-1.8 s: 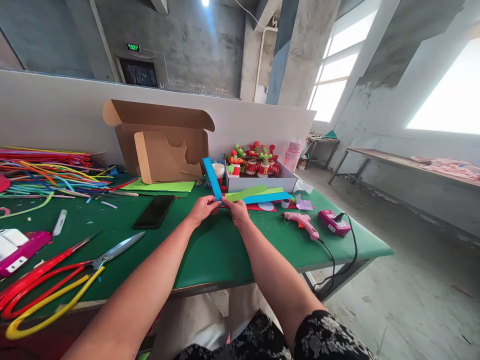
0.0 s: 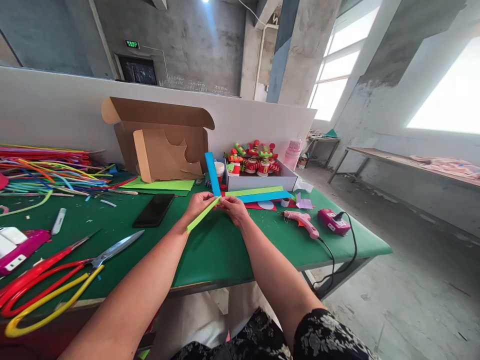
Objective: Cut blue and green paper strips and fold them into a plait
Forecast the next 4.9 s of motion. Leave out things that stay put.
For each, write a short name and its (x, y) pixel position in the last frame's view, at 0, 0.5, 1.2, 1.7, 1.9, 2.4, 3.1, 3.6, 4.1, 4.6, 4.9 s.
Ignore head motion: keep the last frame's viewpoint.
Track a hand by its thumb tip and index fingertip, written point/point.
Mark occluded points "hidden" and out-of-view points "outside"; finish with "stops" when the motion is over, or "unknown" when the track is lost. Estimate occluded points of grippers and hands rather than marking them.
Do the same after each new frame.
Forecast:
right hand: (218, 197)/(222, 200) (218, 196)/(223, 199) (215, 198)/(221, 202) (217, 195)/(222, 196) (214, 198)/(218, 194) (219, 192)/(222, 194) (209, 203)/(214, 200) (217, 193)/(215, 197) (211, 199)/(215, 197) (218, 194)/(221, 192) (216, 196)/(221, 198)

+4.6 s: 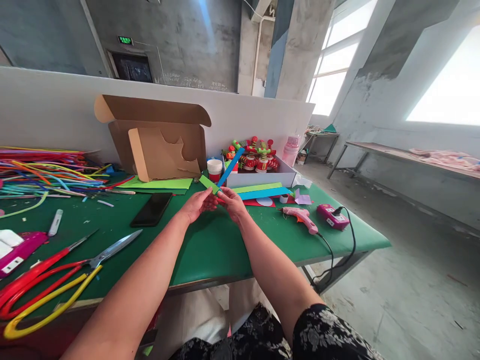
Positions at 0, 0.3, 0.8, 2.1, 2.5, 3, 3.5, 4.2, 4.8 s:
blue and green paper strip plait: (217, 189) (216, 192) (217, 194) (219, 195) (220, 197) (226, 194) (219, 196) stops
left hand: (214, 186)/(216, 198) (215, 190)/(217, 193) (216, 192)/(217, 193) (215, 191)/(215, 192) (202, 183)/(203, 184) (180, 174)/(184, 180) (218, 194)/(219, 194) stops
right hand: (215, 192)/(219, 189) (214, 194)/(219, 196) (215, 193)/(221, 199) (215, 195)/(220, 200) (215, 196)/(223, 201) (221, 191)/(228, 198) (214, 195)/(222, 199) (218, 193)/(225, 201) (220, 197)/(221, 203)

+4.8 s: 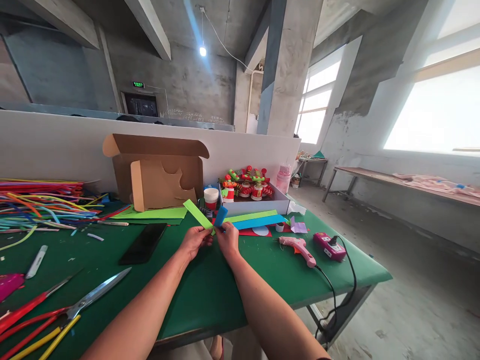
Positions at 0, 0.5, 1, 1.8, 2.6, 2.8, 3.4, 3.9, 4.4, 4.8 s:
left hand: (213, 226)/(214, 226) (209, 224)/(211, 225) (207, 223)/(209, 223) (216, 226)/(211, 228) (214, 222)/(207, 225) (207, 218)/(207, 219) (211, 223)/(211, 223) (213, 226)/(214, 225) (212, 225)/(212, 225) (210, 223)/(211, 222)
right hand: (214, 228)/(215, 234) (214, 233)/(205, 228) (211, 228)/(206, 229) (210, 224)/(214, 227) stops

